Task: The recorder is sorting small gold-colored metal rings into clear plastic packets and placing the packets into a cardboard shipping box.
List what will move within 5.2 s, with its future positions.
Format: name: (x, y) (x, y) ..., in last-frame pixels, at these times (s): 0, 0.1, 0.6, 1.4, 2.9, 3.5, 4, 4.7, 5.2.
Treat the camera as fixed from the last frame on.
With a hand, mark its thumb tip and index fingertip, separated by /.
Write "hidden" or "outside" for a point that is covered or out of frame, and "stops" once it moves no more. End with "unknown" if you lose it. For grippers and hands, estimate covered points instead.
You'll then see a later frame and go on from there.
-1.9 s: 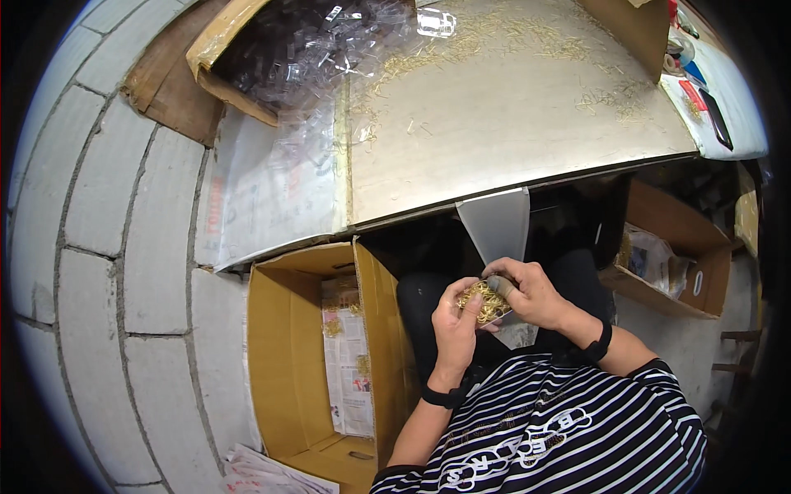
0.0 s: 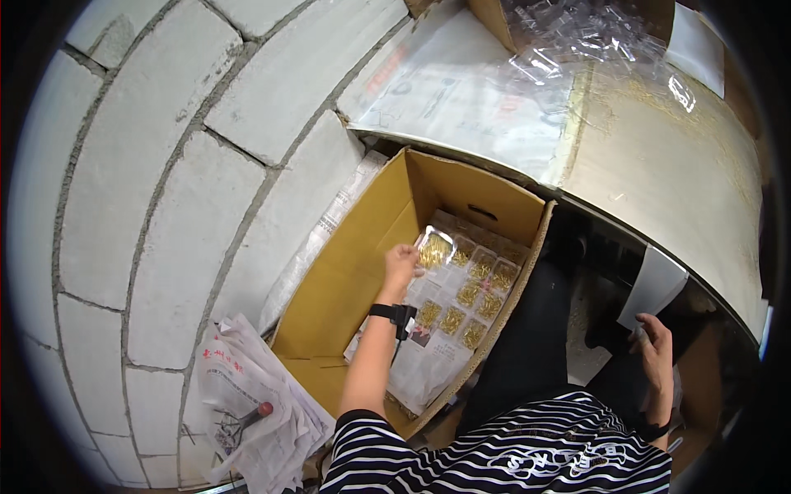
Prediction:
clear plastic packet: (434, 249) (437, 273) (447, 280) stops
clear plastic packet: hidden hidden hidden hidden (606, 138) (624, 146) (606, 321) (577, 331) (605, 335)
pile of gold metal pieces: hidden hidden hidden hidden (693, 212) (661, 199) (682, 215) (663, 216) (650, 276)
left hand: (419, 250)/(419, 251) (428, 270)/(427, 272) (408, 289)/(409, 288) (416, 312)/(419, 315) (614, 158)/(616, 132) (620, 159)/(625, 133) (588, 299)/(604, 296) (579, 299)/(582, 311) (607, 302)/(611, 320)
right hand: (636, 330)/(634, 315) (630, 337)/(628, 321) (604, 347)/(602, 332) (601, 357)/(598, 343) (714, 221)/(715, 200) (660, 194)/(665, 171) (639, 292)/(637, 280) (679, 216)/(687, 195) (643, 261)/(651, 234)

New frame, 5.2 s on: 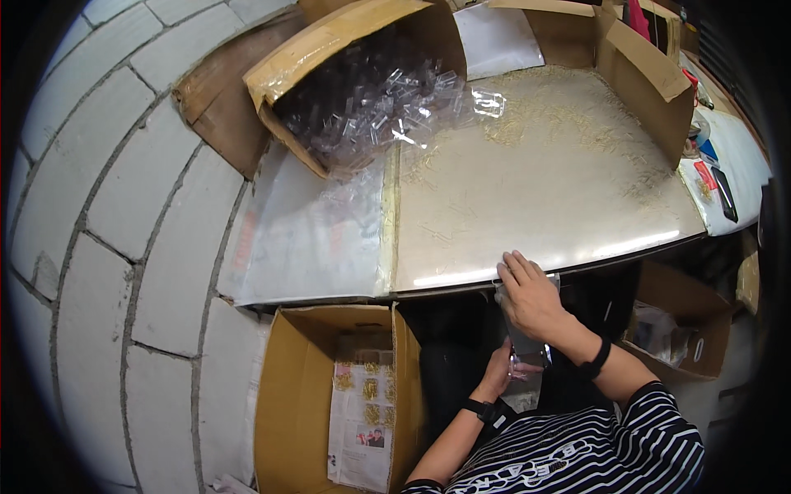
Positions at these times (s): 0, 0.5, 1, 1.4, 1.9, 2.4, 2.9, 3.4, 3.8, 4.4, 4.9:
clear plastic packet: (528, 359) (532, 358) (528, 361) (525, 361) (527, 361) (521, 376) (518, 371) (526, 365) (523, 373) (522, 367) (526, 366)
left hand: (509, 335)/(528, 343) (512, 337)/(533, 344) (512, 345)/(525, 348) (508, 344)/(519, 345) (510, 337)/(524, 338) (511, 358)/(522, 359) (496, 350)/(510, 345) (505, 357)/(518, 345) (519, 369)/(525, 353) (506, 361)/(516, 348) (515, 353)/(518, 348)
right hand: (506, 294)/(502, 267) (433, 235)/(427, 213) (496, 239)/(481, 220) (504, 264)/(479, 248) (526, 316)/(514, 296) (550, 365)/(541, 348) (515, 395)/(511, 356) (548, 377)/(547, 340) (538, 374)/(536, 341) (547, 370)/(548, 371) (542, 369)/(545, 369)

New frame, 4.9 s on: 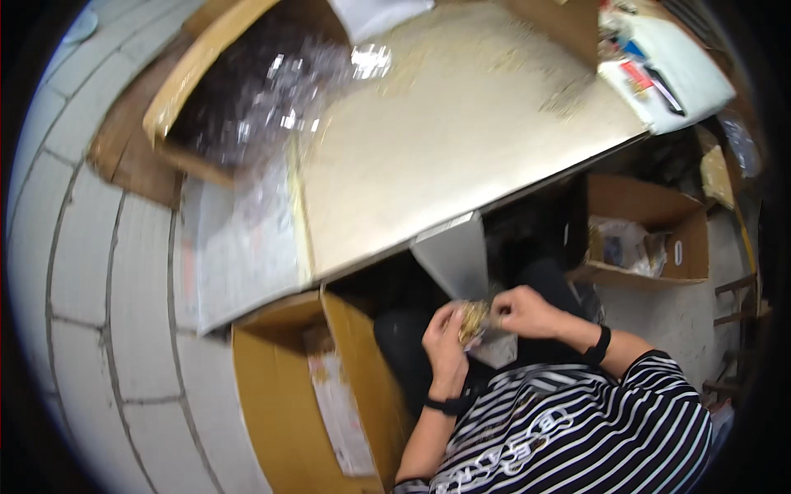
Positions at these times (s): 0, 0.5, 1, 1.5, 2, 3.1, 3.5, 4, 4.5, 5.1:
clear plastic packet: (473, 321) (444, 347) (478, 321) (483, 310) (477, 323) (471, 332) (470, 335) (469, 332) (438, 320) (413, 326)
left hand: (456, 311)/(460, 304) (419, 340)/(436, 334) (451, 304)/(469, 305) (452, 294)/(473, 293) (456, 306)/(470, 307) (456, 321)/(466, 317) (437, 318)/(461, 314) (439, 316)/(464, 311) (399, 315)/(419, 307) (360, 329)/(387, 316)
right hand: (490, 320)/(496, 318) (513, 144)/(506, 122) (469, 205)/(446, 185) (495, 300)/(474, 293) (475, 266)/(451, 250) (484, 311)/(473, 298) (473, 318)/(457, 306) (478, 318)/(467, 311) (473, 311)/(458, 282) (408, 315)/(412, 310)

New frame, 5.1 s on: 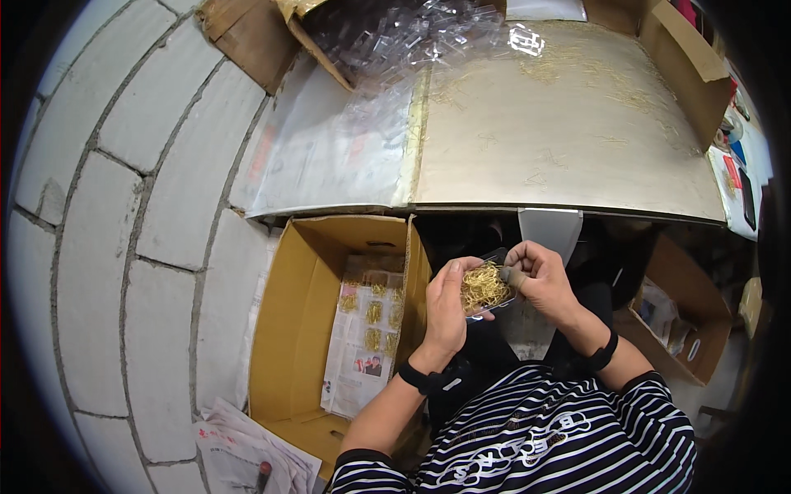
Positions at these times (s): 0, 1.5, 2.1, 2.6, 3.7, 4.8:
clear plastic packet: (486, 285) (343, 324) stops
clear plastic packet: hidden hidden hidden (388, 121) (470, 231) (530, 303)
pile of gold metal pieces: hidden hidden hidden hidden (551, 160) (531, 303)
left hand: (454, 263)/(481, 262) (361, 341)/(358, 339) (362, 167)/(357, 172) (407, 141)/(387, 134) (437, 223)/(455, 210) (521, 275)/(538, 280)
right hand: (503, 270)/(507, 267) (508, 317)/(498, 301) (617, 82)/(621, 82) (554, 145)/(552, 119) (588, 165)/(594, 146) (552, 306)/(537, 289)

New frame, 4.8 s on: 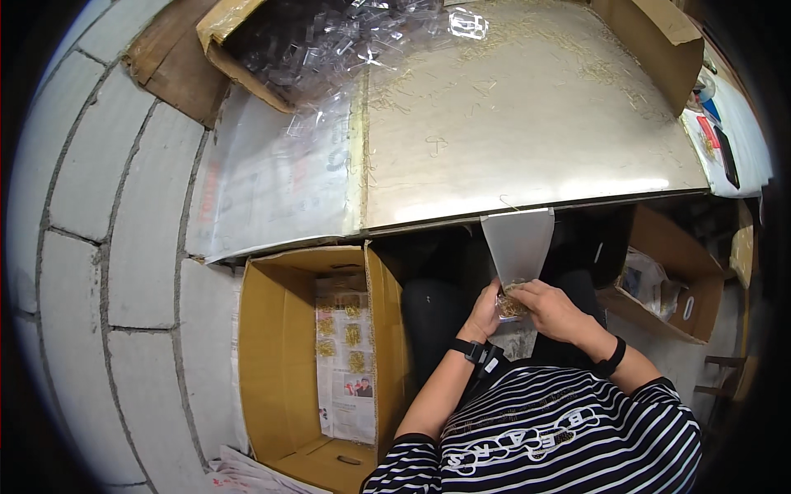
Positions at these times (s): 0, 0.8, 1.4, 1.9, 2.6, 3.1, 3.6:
left hand: (498, 274)/(517, 276) (501, 288)/(508, 286) (492, 280)/(508, 283) (492, 271)/(509, 270) (508, 293)/(517, 293) (493, 283)/(506, 279) (501, 289)/(516, 285)
right hand: (535, 306)/(516, 290) (439, 111)/(442, 90) (487, 148)/(479, 123) (488, 200)/(486, 170) (553, 306)/(549, 280) (526, 330)/(518, 295) (524, 327)/(521, 281)

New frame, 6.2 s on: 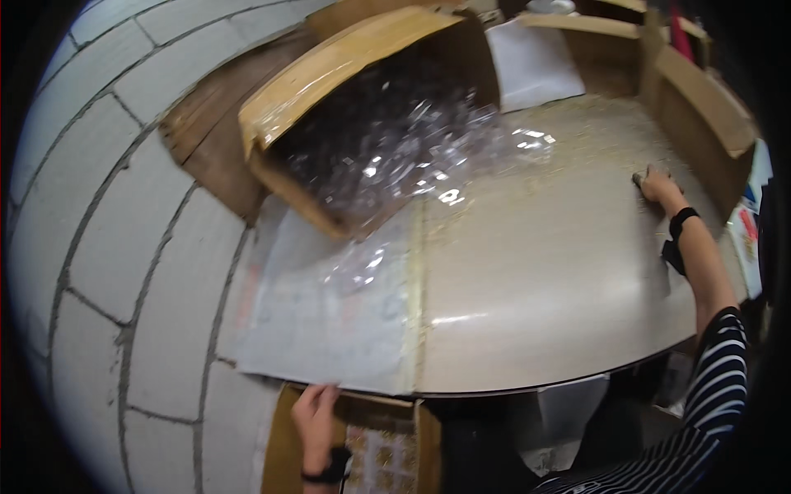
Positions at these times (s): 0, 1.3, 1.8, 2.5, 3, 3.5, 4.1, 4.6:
clear plastic packet: hidden (480, 335) (509, 416) (560, 444) (557, 448) (546, 441) (550, 438) (559, 439)
pile of gold metal pieces: hidden (617, 289) (560, 306) (565, 396) (559, 431) hidden hidden hidden
left hand: (331, 389)/(334, 386) (467, 337)/(444, 321) (494, 408)/(487, 389) (547, 417)/(563, 415) (543, 421)/(562, 421) (542, 427)/(547, 421) (540, 422)/(550, 416) (544, 419)/(560, 416)
right hand: (637, 175)/(652, 168) (709, 251)/(716, 240) (563, 311)/(557, 284) (570, 403)/(571, 371) (572, 457)/(556, 448) (593, 236)/(582, 219) (603, 364)/(597, 330) (596, 411)/(592, 380)

